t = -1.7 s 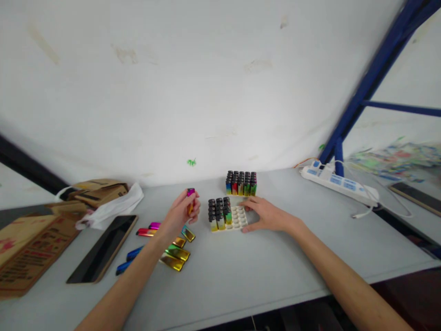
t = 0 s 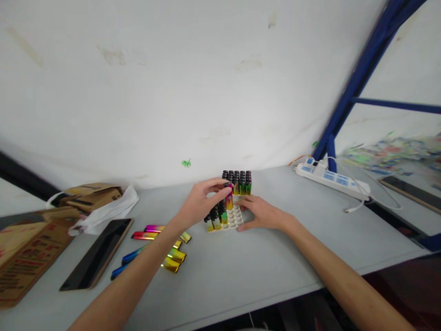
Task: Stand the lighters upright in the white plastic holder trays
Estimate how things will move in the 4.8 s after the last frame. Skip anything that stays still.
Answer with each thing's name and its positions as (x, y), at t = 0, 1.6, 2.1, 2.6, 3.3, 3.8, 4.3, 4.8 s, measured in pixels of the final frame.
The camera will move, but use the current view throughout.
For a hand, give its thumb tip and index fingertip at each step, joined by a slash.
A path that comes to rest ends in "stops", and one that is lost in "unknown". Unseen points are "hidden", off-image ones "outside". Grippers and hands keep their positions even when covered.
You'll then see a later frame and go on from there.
pink and gold lighter: (229, 196) (224, 221) stops
red and gold lighter: (144, 235) (144, 235) (135, 224) (186, 195) (185, 209) (227, 193) (228, 201) (229, 202)
left hand: (230, 191)/(232, 188) (150, 230)/(154, 223) (134, 228)/(135, 220) (186, 184)/(197, 196) (188, 198)/(188, 216) (231, 181)/(231, 188) (232, 196)/(233, 197) (234, 199)/(234, 202)

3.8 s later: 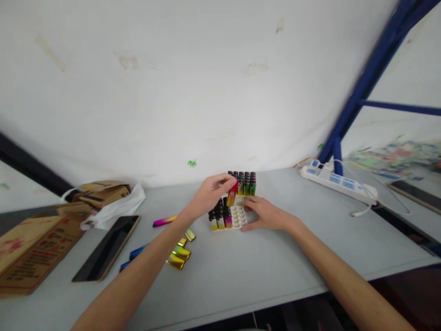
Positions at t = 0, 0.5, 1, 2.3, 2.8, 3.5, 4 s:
red and gold lighter: (232, 193) (233, 201) (233, 202) (233, 203) (233, 203) (233, 203) hidden
pink and gold lighter: (165, 222) (165, 222) (165, 222) (184, 191) (190, 209) (225, 191) (233, 205)
left hand: (236, 181)/(236, 188) (236, 196)/(237, 197) (238, 199)/(238, 202) (184, 180)/(191, 185) (193, 202)/(190, 217) (226, 186)/(229, 190) (237, 205)/(239, 204)

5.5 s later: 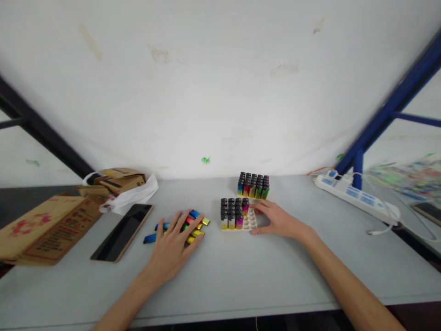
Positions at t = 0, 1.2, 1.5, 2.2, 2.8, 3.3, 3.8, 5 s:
blue and gold lighter: (165, 226) (179, 218) (171, 210) (211, 198) (210, 198) (255, 202) (249, 210) (248, 213)
red and gold lighter: (193, 222) (204, 211) (204, 211) (204, 211) (204, 211) (204, 211) (204, 211) (185, 204)
blue and gold lighter: (200, 217) (211, 209) stops
blue and gold lighter: (151, 238) (170, 235) stops
silver and gold lighter: (189, 239) (211, 231) stops
green and gold lighter: (196, 234) (211, 224) stops
left hand: (198, 236)/(203, 216) (173, 224)/(173, 221) (169, 206)/(168, 202) (212, 186)/(209, 206) (208, 185)/(213, 201) (257, 200)/(257, 198) (252, 211)/(252, 214) (188, 195)/(187, 195)

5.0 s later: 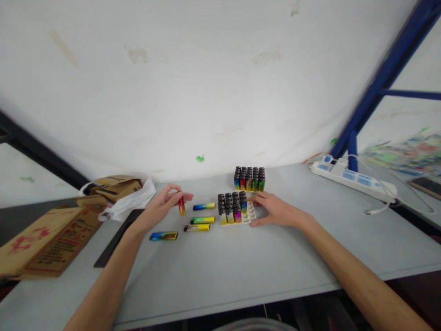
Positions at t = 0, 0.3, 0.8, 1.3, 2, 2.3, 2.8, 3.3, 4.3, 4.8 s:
red and gold lighter: (182, 204) (194, 195) (206, 198) (206, 200) (247, 194) (246, 206) (245, 209) stops
blue and gold lighter: (204, 207) (204, 207) (204, 207) (204, 207) (204, 207) (204, 207) (204, 207) (205, 206) (192, 202) (196, 201)
left hand: (184, 195)/(184, 195) (198, 181)/(198, 184) (213, 191)/(209, 207) (215, 196)/(210, 209) (247, 184)/(249, 190) (250, 203)/(251, 201) (248, 212)/(253, 204) (200, 208)/(198, 206) (197, 190)/(195, 210) (205, 194)/(200, 214)

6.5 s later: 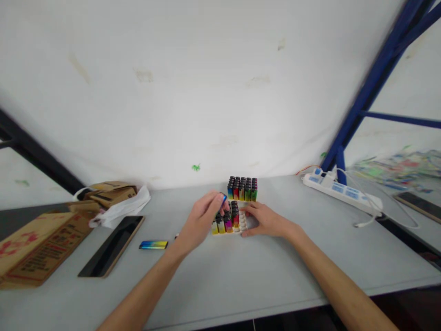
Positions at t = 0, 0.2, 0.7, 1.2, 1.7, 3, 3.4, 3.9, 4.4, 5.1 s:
blue and gold lighter: (223, 200) (234, 210) (235, 216) (236, 223) stops
blue and gold lighter: (154, 245) (154, 245) (154, 245) (154, 245) (150, 243) (197, 207) (196, 202) (228, 180) (241, 204) (240, 205)
left hand: (226, 197)/(227, 210) (241, 213)/(242, 213) (240, 226)/(240, 224) (236, 230)/(241, 211) (148, 248)/(152, 240) (202, 201)/(200, 213) (201, 194)/(200, 206) (234, 176)/(234, 180) (246, 202)/(247, 204) (245, 201)/(238, 209)
right hand: (242, 238)/(238, 212) (242, 237)/(238, 213) (242, 238)/(239, 214) (242, 237)/(239, 214) (242, 237)/(240, 212) (243, 238)/(240, 214) (242, 238)/(239, 213) (242, 239)/(243, 212) (248, 235)/(251, 213) (242, 239)/(244, 214)

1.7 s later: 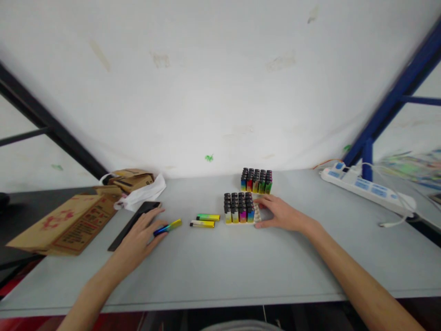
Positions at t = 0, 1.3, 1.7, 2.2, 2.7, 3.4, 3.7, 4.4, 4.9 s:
blue and gold lighter: (167, 227) (212, 197) (211, 191) (244, 171) (255, 196) (254, 197) (242, 199) stops
silver and gold lighter: (203, 223) (203, 223) (203, 223) (203, 223) (203, 223) (203, 223) (203, 223) (187, 215) (193, 188)
white plastic holder tray: (243, 214) (243, 214) (243, 214) (243, 214) (243, 214) (242, 213) (242, 214) (229, 213) (229, 213)
left hand: (166, 232)/(169, 225) (217, 191)/(214, 202) (217, 183)/(215, 195) (251, 166)/(250, 171) (261, 194)/(261, 196) (260, 192)/(252, 201) (217, 201)/(217, 194) (192, 216)/(196, 214) (197, 187)/(193, 182)
right hand: (255, 228)/(253, 204) (256, 229)/(253, 206) (255, 229)/(252, 204) (255, 230)/(256, 204) (261, 227)/(264, 206) (255, 230)/(257, 206) (254, 228)/(257, 206) (240, 229)/(243, 207) (240, 229)/(244, 208)

